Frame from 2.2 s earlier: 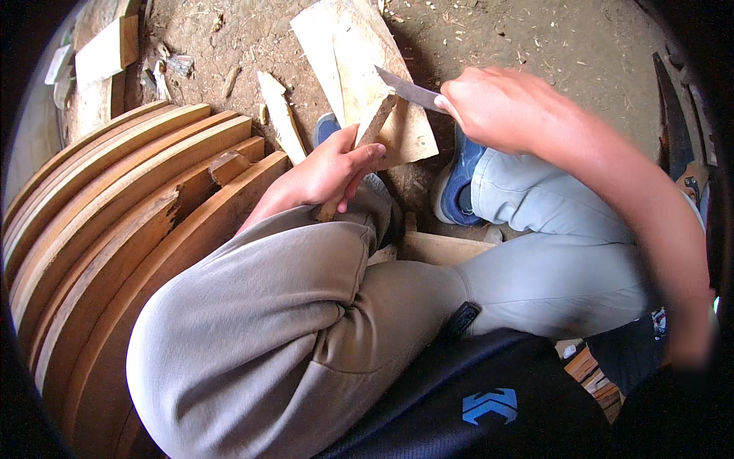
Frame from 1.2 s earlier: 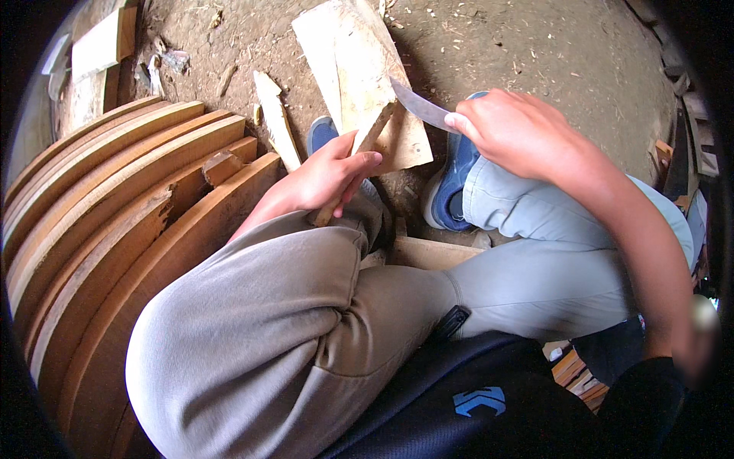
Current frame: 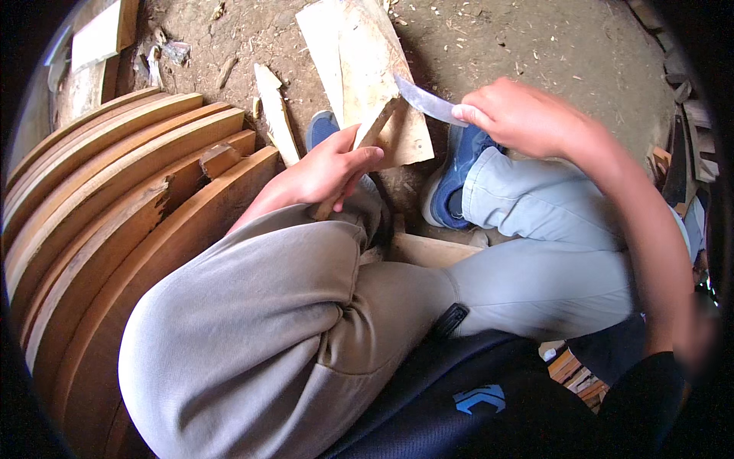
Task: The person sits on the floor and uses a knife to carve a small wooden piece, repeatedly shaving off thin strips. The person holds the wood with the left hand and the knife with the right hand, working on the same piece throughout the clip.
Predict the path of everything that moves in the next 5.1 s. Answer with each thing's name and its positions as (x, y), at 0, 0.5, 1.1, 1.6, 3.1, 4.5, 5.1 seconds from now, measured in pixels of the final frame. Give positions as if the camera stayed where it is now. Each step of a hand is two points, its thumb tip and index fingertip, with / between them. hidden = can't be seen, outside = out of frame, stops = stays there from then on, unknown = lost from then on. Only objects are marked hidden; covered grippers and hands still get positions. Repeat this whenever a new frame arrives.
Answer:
curved steel knife: (445, 111) (448, 116) (434, 101) (446, 111) (450, 108) (440, 101) (451, 111)
left hand: (383, 151)/(376, 152) (384, 152)/(378, 151) (383, 151)/(376, 150) (384, 155)/(381, 149) (382, 149)/(375, 128) (378, 150)/(370, 127) (379, 153)/(371, 140)
right hand: (461, 110)/(480, 121) (462, 115)/(482, 123) (440, 102)/(466, 115) (460, 112)/(484, 120) (463, 108)/(484, 117) (448, 101)/(477, 113) (472, 116)/(486, 117)

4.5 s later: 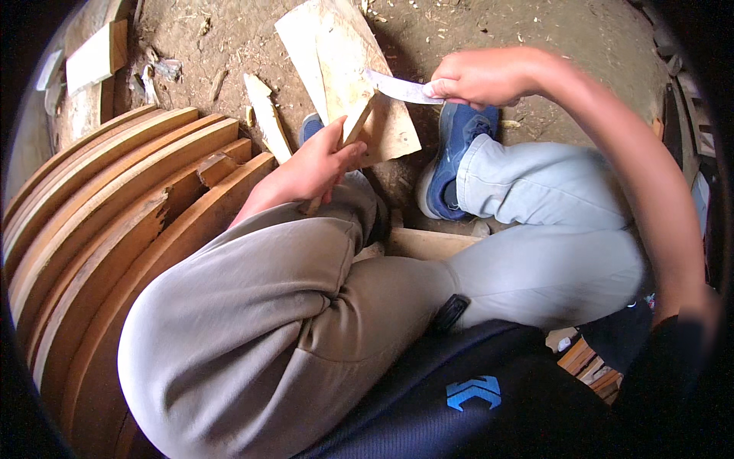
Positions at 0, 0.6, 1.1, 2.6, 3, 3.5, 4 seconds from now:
curved steel knife: (421, 93) (432, 101) (427, 100) (441, 97) (436, 103) (434, 92) (426, 87)
left hand: (365, 147)/(357, 126) (366, 151)/(359, 139) (366, 150)/(361, 127) (359, 138)/(349, 153) (360, 138)/(351, 153) (364, 135)/(352, 147) (361, 136)/(353, 146)
right hand: (428, 92)/(460, 101) (453, 104)/(469, 104) (444, 101)/(469, 106) (458, 101)/(478, 103) (453, 106)/(471, 108) (449, 90)/(469, 96) (436, 84)/(466, 89)

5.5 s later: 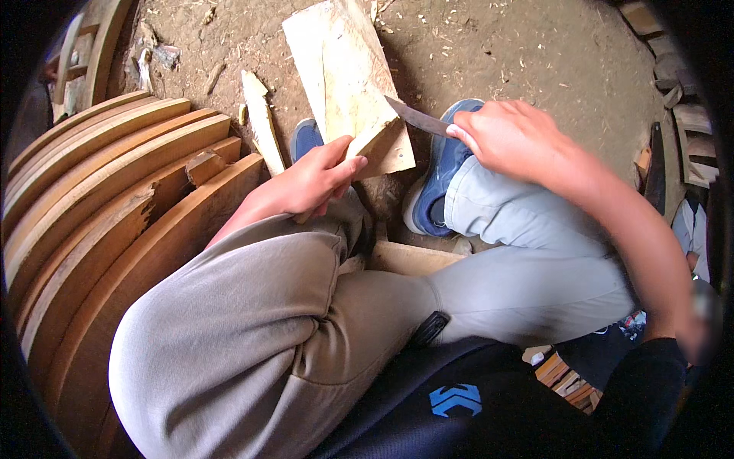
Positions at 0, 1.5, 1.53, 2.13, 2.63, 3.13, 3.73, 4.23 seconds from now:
curved steel knife: (438, 127) (434, 112) (434, 113) (438, 120) stops
left hand: (365, 160)/(358, 167) (367, 155)/(363, 160) (367, 156)/(364, 158) (367, 168)/(357, 157) (368, 165)/(360, 170) (370, 167)/(363, 165) (357, 173)/(361, 154) (363, 175)/(363, 159)
right hand: (461, 132)/(475, 135) (445, 112)/(466, 115) (445, 112)/(467, 116) (460, 125)/(475, 125) (460, 128)/(474, 128) (462, 126)/(477, 128) (452, 130)/(467, 132) (448, 121)/(479, 130)

